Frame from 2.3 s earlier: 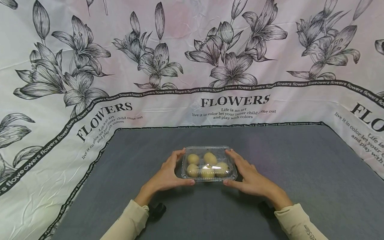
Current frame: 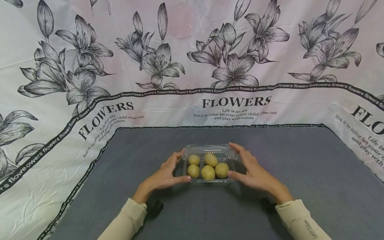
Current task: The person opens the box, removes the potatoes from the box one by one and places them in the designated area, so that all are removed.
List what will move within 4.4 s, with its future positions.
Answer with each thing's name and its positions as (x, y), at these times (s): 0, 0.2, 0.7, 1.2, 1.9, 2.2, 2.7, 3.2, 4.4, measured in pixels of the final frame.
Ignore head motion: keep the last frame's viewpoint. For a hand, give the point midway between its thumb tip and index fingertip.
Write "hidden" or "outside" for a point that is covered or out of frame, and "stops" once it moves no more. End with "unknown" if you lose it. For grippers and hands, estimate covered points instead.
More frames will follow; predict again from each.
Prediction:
right hand: (230, 158) (230, 157) (232, 152) (234, 147) (232, 142) stops

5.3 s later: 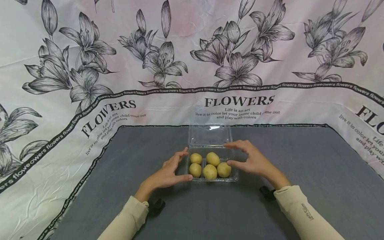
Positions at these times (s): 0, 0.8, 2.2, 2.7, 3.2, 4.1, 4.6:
small yellow potato: (224, 169) (224, 169) (224, 168) (223, 167) (226, 162) (239, 154) (246, 154)
right hand: (228, 154) (223, 168) (221, 168) (222, 166) (225, 162) (237, 152) (245, 151)

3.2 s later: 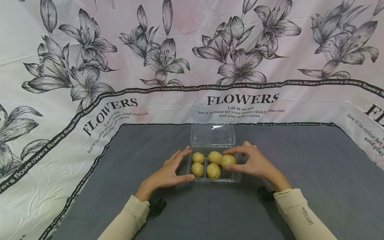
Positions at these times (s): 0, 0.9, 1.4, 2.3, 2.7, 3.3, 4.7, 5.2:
small yellow potato: (229, 162) (242, 153) (249, 154) (254, 158) stops
right hand: (228, 161) (240, 151) (248, 151) (253, 155) (253, 155) (252, 155) (249, 146) (243, 146)

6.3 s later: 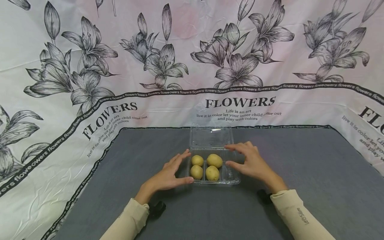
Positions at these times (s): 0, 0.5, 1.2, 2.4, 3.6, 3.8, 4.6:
small yellow potato: (215, 161) (215, 161) (215, 161) (214, 161) (217, 161) (217, 161) (223, 159)
right hand: (228, 155) (224, 157) (218, 158) (214, 158) (217, 159) (218, 159) (225, 157)

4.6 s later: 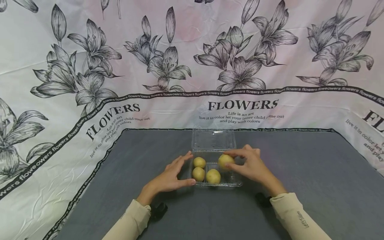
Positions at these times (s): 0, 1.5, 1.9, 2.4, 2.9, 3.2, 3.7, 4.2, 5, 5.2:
small yellow potato: (226, 161) (247, 154) (257, 152) (266, 153) (271, 157) (272, 160) (270, 165) stops
right hand: (227, 159) (248, 152) (258, 149) (266, 149) (272, 152) (272, 156) stops

